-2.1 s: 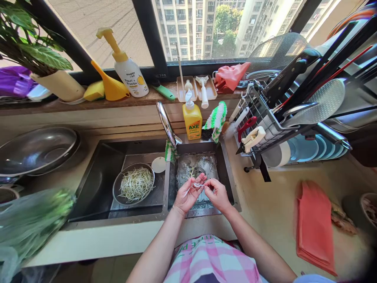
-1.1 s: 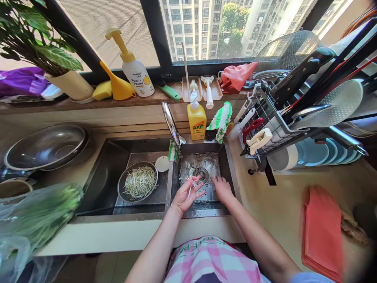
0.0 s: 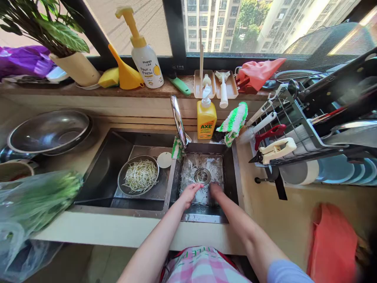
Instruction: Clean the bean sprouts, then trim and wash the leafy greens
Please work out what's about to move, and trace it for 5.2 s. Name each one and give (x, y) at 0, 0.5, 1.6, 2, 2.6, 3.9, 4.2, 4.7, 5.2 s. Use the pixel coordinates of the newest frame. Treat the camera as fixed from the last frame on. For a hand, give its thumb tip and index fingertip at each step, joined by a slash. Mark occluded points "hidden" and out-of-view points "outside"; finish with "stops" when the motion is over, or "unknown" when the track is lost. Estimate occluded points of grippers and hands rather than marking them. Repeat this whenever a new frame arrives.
small bunch of bean sprouts: (199, 186) hidden (193, 180) (189, 178) (182, 192) (186, 187) (184, 188) (182, 187) (181, 189)
left hand: (202, 185)/(202, 187) (200, 185)/(195, 192) (194, 175)/(194, 177) (190, 173)/(190, 176) (188, 188)/(187, 191) (194, 182)/(193, 181) (191, 182)/(190, 180) (186, 180)/(184, 180) (185, 185)/(186, 184)
right hand: (210, 193)/(207, 190) (211, 179)/(209, 179) (204, 186)/(201, 187) (210, 179)/(209, 175) (202, 184)/(203, 185) (203, 191)/(203, 193) (193, 198)/(194, 200) (198, 194)/(197, 196) (214, 189)/(213, 189)

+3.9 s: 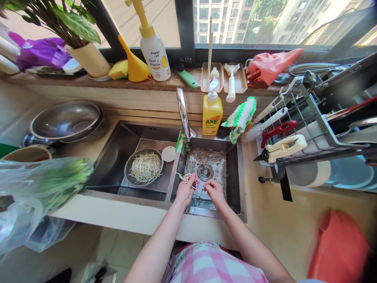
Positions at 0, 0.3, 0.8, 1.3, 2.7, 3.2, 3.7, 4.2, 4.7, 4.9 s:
small bunch of bean sprouts: (188, 180) (186, 181) (184, 180) (183, 181) (190, 186) (141, 174) hidden hidden hidden hidden
left hand: (196, 175)/(195, 175) (193, 175)/(192, 174) (188, 173)/(186, 173) (187, 178)/(188, 177) (200, 185)/(199, 186) (151, 168)/(149, 170) (148, 169)/(145, 163) (171, 185)/(174, 180) (194, 181)/(197, 179) (202, 181)/(204, 185)
right hand: (205, 185)/(205, 187) (194, 190)/(195, 193) (199, 187)/(198, 190) (216, 185)/(215, 185) (201, 179)/(201, 180) (211, 180)/(209, 180) (202, 172)/(202, 173) (200, 176)/(201, 178) (201, 179)/(200, 181) (202, 185)/(200, 185)

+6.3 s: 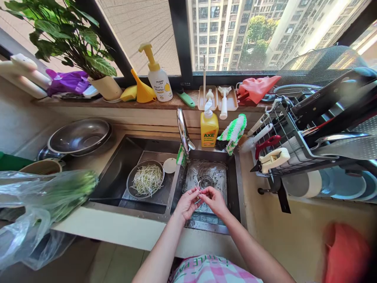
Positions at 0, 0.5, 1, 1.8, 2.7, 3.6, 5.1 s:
small bunch of bean sprouts: (198, 191) (189, 185) (189, 187) (189, 194) (145, 191) hidden hidden
left hand: (200, 191)/(198, 189) (190, 188)/(192, 186) (191, 189)/(192, 188) (189, 194)/(192, 193) (149, 192)/(148, 186) (175, 195)/(175, 189) (195, 197)/(195, 201)
right hand: (201, 195)/(202, 194) (208, 196)/(208, 195) (198, 192)/(196, 193) (196, 190)/(196, 188) unknown

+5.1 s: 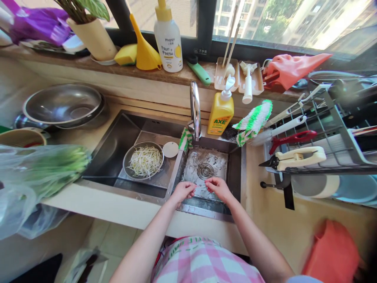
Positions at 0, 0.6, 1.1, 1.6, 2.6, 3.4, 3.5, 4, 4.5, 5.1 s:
small bunch of bean sprouts: (197, 186) (193, 183) (198, 182) (198, 183) (190, 181) (192, 183) (187, 179) (191, 182) stops
left hand: (199, 186)/(197, 189) (195, 186)/(194, 186) (201, 181)/(198, 183) (200, 180)/(199, 182) (194, 178)/(192, 180) (193, 174)/(191, 178) (189, 174)/(188, 177) (195, 178)/(191, 179) (199, 182)/(195, 181) (197, 180)/(195, 183)
right hand: (206, 184)/(204, 184) (214, 189)/(211, 186) (204, 182)/(205, 187) (197, 189)/(201, 195) (206, 178)/(207, 182) (199, 187)/(196, 188) (195, 180)/(194, 180) (197, 184)/(196, 187) (205, 178)/(203, 174) (205, 175)/(203, 178)

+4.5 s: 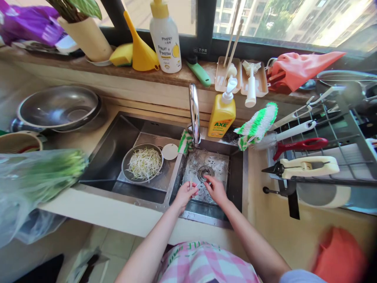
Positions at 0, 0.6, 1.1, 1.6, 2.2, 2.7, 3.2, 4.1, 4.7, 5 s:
small bunch of bean sprouts: (191, 186) (193, 188) (189, 188) (198, 187) (190, 185) (196, 192) (198, 194) (188, 196) (193, 193) (191, 193)
left hand: (200, 188)/(195, 185) (197, 185)/(195, 188) (196, 184)/(191, 186) (203, 187)/(201, 189) (196, 181)/(191, 181) (201, 186)/(201, 187) (206, 191)/(204, 192) (195, 188)/(191, 190) (200, 186)/(197, 189) (196, 185)/(194, 186)
right hand: (206, 183)/(203, 178) (206, 179)/(204, 182) (210, 185)/(209, 186) (208, 185)/(205, 186) (219, 186)/(217, 183) (213, 189)/(214, 191) (205, 192)/(205, 194) (198, 178)/(198, 178) (202, 194)/(201, 199) (208, 190)/(208, 192)

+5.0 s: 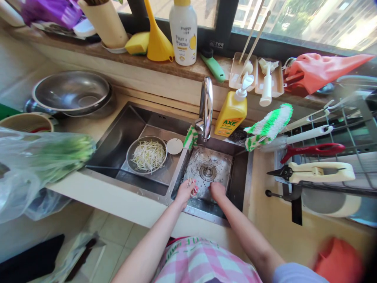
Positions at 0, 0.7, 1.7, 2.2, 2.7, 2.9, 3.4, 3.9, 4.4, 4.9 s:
small bunch of bean sprouts: (193, 189) (193, 189) (195, 190) (148, 162) hidden hidden hidden hidden hidden hidden
few bean sprouts: hidden hidden hidden hidden hidden hidden (196, 181) (188, 190) (200, 180) (201, 185)
left hand: (198, 181)/(196, 182) (199, 183)/(196, 182) (201, 182)/(199, 185) (148, 155)/(148, 155) (156, 155)/(154, 152) (173, 165)/(174, 163) (200, 187)/(195, 182) (193, 186)/(191, 186) (200, 180)/(202, 181) (200, 189)/(201, 190)
right hand: (209, 188)/(209, 189) (204, 186)/(204, 189) (199, 188)/(198, 188) (201, 189)/(200, 189) (184, 184)/(183, 185) (191, 179)/(191, 182) (197, 180)/(197, 184) (191, 165)/(190, 168) (201, 177)/(201, 181) (207, 184)/(204, 185)

